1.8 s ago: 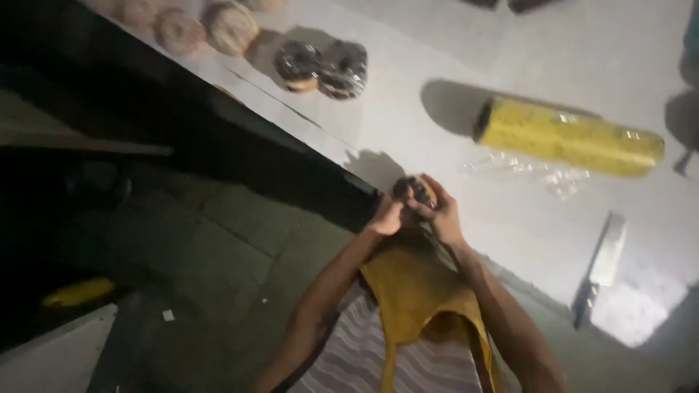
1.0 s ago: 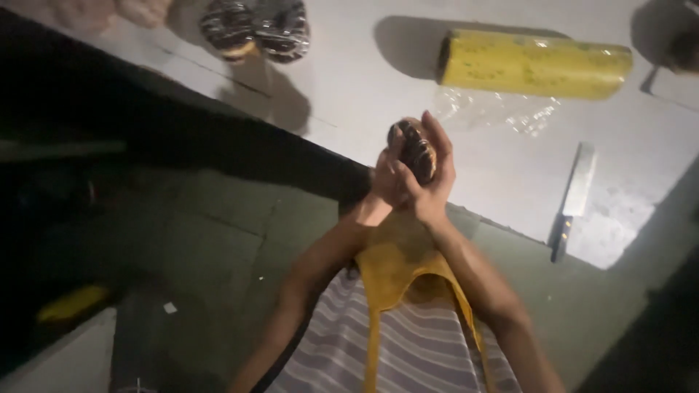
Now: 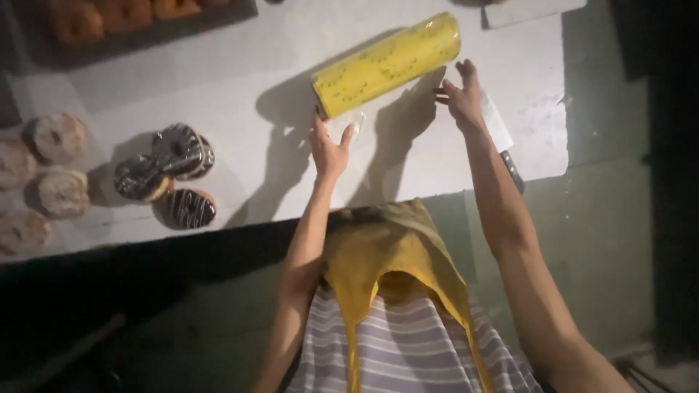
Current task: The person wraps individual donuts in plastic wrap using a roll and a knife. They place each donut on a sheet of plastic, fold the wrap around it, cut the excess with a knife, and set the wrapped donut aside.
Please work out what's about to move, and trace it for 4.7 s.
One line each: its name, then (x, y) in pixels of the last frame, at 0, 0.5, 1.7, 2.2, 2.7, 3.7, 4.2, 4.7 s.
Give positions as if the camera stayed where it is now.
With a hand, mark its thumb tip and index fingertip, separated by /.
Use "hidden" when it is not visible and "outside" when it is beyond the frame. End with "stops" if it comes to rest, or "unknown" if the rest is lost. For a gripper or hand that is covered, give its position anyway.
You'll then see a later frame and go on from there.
yellow plastic wrap roll: (387, 66) (387, 66) outside (395, 41) (396, 69) stops
chocolate-glazed donut: hidden outside outside hidden hidden outside (442, 113) (401, 116)
left hand: (352, 128)/(316, 112) (332, 102)/(305, 104) (318, 168)/(331, 174) (368, 188)/(363, 194) (362, 190)/(358, 198) (358, 190)/(360, 201) (367, 183)/(370, 187) (361, 184)/(367, 189)
right hand: (447, 80)/(468, 58) (439, 68)/(448, 55) (490, 148)/(488, 170) (461, 174)/(465, 189) (417, 103)/(419, 53) outside (431, 133)/(422, 87) (401, 130)/(426, 107)

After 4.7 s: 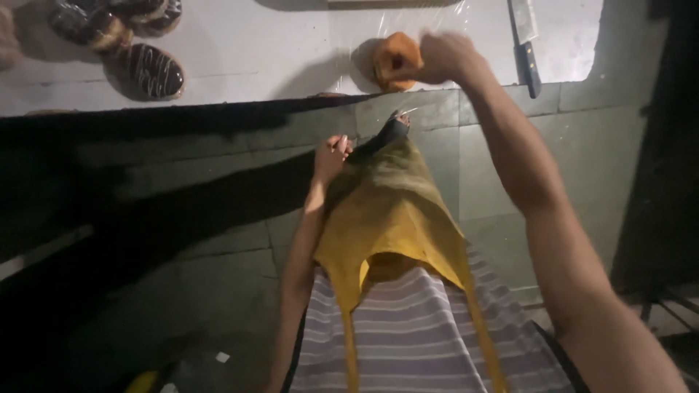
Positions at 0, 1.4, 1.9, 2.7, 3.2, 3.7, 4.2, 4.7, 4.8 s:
kitchen knife with dark handle: (525, 38) (525, 38) (525, 38) (525, 38) (525, 38) (544, 36) (402, 36) (414, 39) (472, 50)
chocolate-glazed donut: (398, 62) (389, 89) stops
left hand: (345, 137)/(351, 144) (329, 150)/(328, 150) (332, 157)/(337, 162) (393, 51)/(384, 57) (351, 62)/(347, 58) (340, 59)/(334, 35) (327, 72)/(333, 38) (334, 83)/(329, 35) (334, 85)/(330, 36)
right hand: (395, 80)/(431, 54) (365, 71)/(361, 58) (355, 156)/(341, 144) (418, 42)/(423, 37) (390, 112)/(397, 46) (545, 70)/(548, 54) (409, 36)/(396, 33) (437, 36)/(417, 36) (498, 59)/(482, 38)

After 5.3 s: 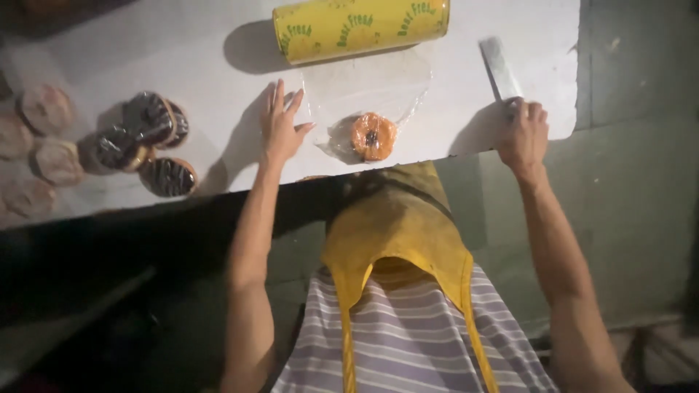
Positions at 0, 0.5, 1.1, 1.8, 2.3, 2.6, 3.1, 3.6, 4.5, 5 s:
kitchen knife with dark handle: (506, 87) (517, 112) stops
chocolate-glazed donut: (372, 136) (394, 131) (389, 130) (344, 139) (309, 172) (302, 170) (305, 180) (213, 176) (163, 168) (163, 168)
left hand: (315, 128)/(301, 92) (392, 162)/(408, 114) (394, 142)/(381, 107) (346, 142)/(342, 129) (293, 181)/(297, 162) (263, 179)/(283, 152) (269, 176)/(283, 162) (162, 191)/(167, 181) (301, 117)/(256, 92) (329, 86)/(309, 77)
right hand: (511, 124)/(517, 102) (427, 107)/(426, 114) (381, 170)/(376, 138) (344, 178)/(346, 138) (290, 191)/(291, 152) (274, 204)/(269, 165) (267, 236)/(248, 179) (292, 213)/(276, 177) (441, 108)/(469, 85) (442, 95)/(447, 83)

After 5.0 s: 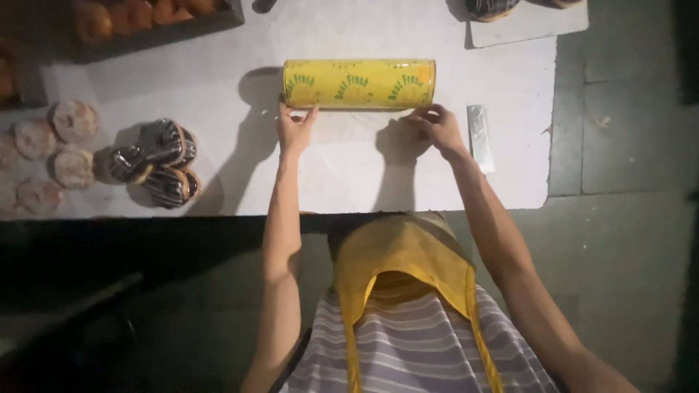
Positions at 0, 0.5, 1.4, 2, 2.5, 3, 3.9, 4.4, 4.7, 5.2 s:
yellow plastic wrap roll: (358, 84) (358, 84) (319, 51) hidden hidden (389, 77) (383, 58) stops
chocolate-glazed donut: hidden hidden outside hidden hidden hidden outside outside (426, 109) (384, 120)
left hand: (316, 107)/(299, 98) (317, 101)/(311, 96) outside/(244, 20) (274, 191)/(284, 196) (337, 190)/(340, 194) (343, 189)/(347, 197) (326, 198)/(331, 202) (337, 192)/(340, 194) (346, 190)/(348, 191) (345, 179)/(350, 182)
right hand: (414, 118)/(420, 109) (428, 124)/(429, 138) (403, 18)/(399, 31) (414, 195)/(418, 209) (433, 191)/(435, 199) (402, 99)/(411, 68) outside (530, 6)/outside (440, 133)/(428, 91) (381, 144)/(383, 120)

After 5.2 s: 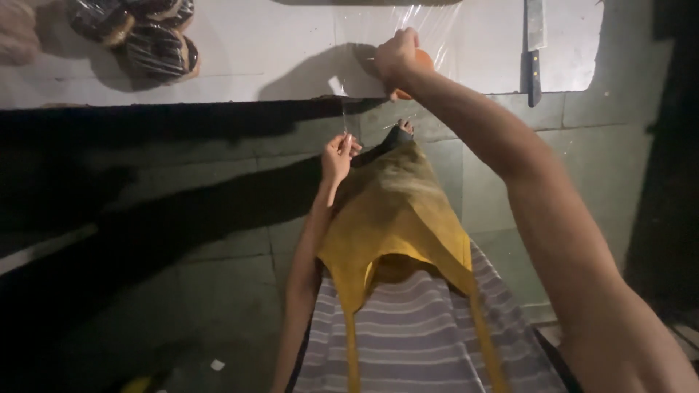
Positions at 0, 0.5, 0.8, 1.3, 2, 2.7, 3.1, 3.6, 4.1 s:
chocolate-glazed donut: (411, 70) (388, 86) stops
left hand: (350, 138)/(355, 142) (343, 142)/(349, 147) (342, 144)/(347, 149) (335, 145)/(343, 150) (336, 146)/(342, 153) (355, 129)/(342, 128) (374, 78)/(369, 75) (360, 77)/(353, 82) (335, 75)/(336, 64)
right hand: (397, 99)/(401, 68) (439, 135)/(454, 115) (437, 120)/(434, 118) (405, 58)/(412, 79) (370, 86)/(375, 51) (368, 118)/(368, 112) (403, 62)/(405, 65) (372, 115)/(375, 67) (450, 90)/(477, 55)

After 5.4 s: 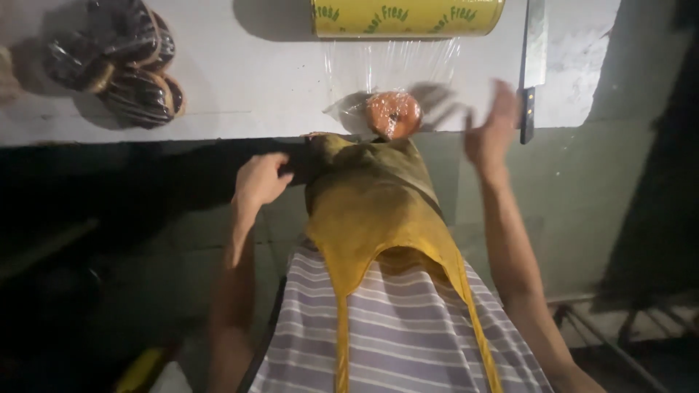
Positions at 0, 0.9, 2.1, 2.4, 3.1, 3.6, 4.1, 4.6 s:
kitchen knife with dark handle: (532, 68) (400, 54) (524, 63) (523, 88) stops
chocolate-glazed donut: (393, 115) (393, 115) (393, 115) (410, 113) (400, 122) (397, 129) (400, 126) (392, 125)
left hand: (288, 182)/(284, 164) (318, 78)/(329, 57) (388, 155)/(394, 99) (395, 138)/(423, 102) (387, 132)/(415, 108) (389, 125)/(400, 100) (391, 125)/(408, 101) (385, 135)/(396, 106)
right hand: (469, 112)/(498, 80) (403, 65)/(396, 59) (488, 109)/(491, 109) (440, 100)/(434, 119) (441, 112)/(440, 113) (398, 133)/(402, 108) (385, 168)/(426, 125) (405, 147)/(412, 127)

